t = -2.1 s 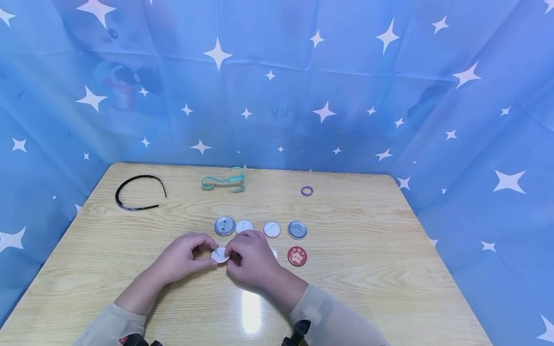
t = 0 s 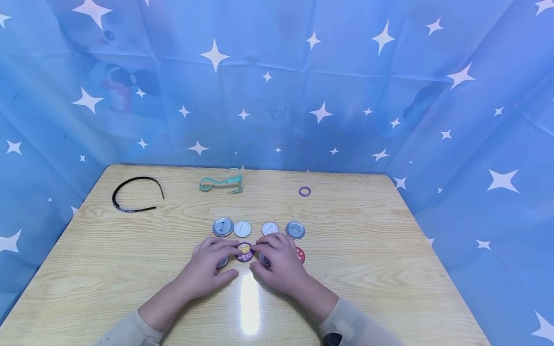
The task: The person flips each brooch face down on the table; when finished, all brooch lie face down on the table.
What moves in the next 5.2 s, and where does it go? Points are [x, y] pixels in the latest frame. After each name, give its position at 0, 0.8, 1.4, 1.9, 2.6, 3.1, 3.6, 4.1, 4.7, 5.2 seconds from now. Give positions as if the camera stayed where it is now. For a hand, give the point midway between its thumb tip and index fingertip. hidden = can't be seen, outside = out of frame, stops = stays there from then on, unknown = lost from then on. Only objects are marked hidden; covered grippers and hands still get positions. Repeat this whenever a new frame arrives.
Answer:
left hand: [246, 263] [244, 263] [243, 260] [243, 257] [244, 260] [246, 267] [243, 269] [243, 268] [258, 260] [274, 256]
right hand: [258, 256] [255, 257] [254, 257] [257, 256] [258, 259] [259, 260] [256, 261] [259, 260] [280, 256] [283, 256]

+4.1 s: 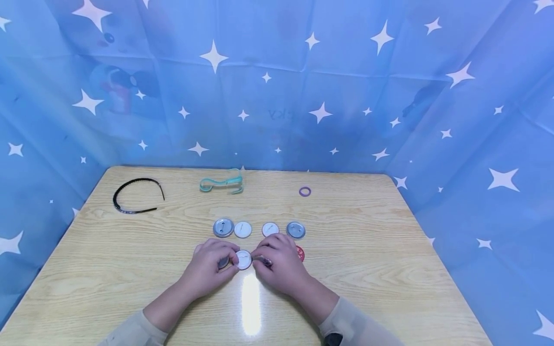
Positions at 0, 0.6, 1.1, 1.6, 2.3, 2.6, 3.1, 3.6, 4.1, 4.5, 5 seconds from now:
left hand: [243, 268] [258, 260] [275, 256] [275, 256] [275, 255] [275, 254] [278, 253] [279, 259] [276, 264] stops
right hand: [260, 260] [280, 256] [283, 256] [281, 258] [281, 257] [283, 256] [283, 255] [286, 258] [286, 260] [286, 260] [296, 259]

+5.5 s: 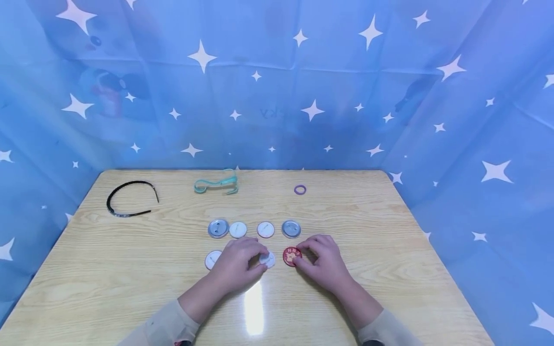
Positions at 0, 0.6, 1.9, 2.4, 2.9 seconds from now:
left hand: [274, 261] [292, 259] [296, 254] [297, 254] [299, 259]

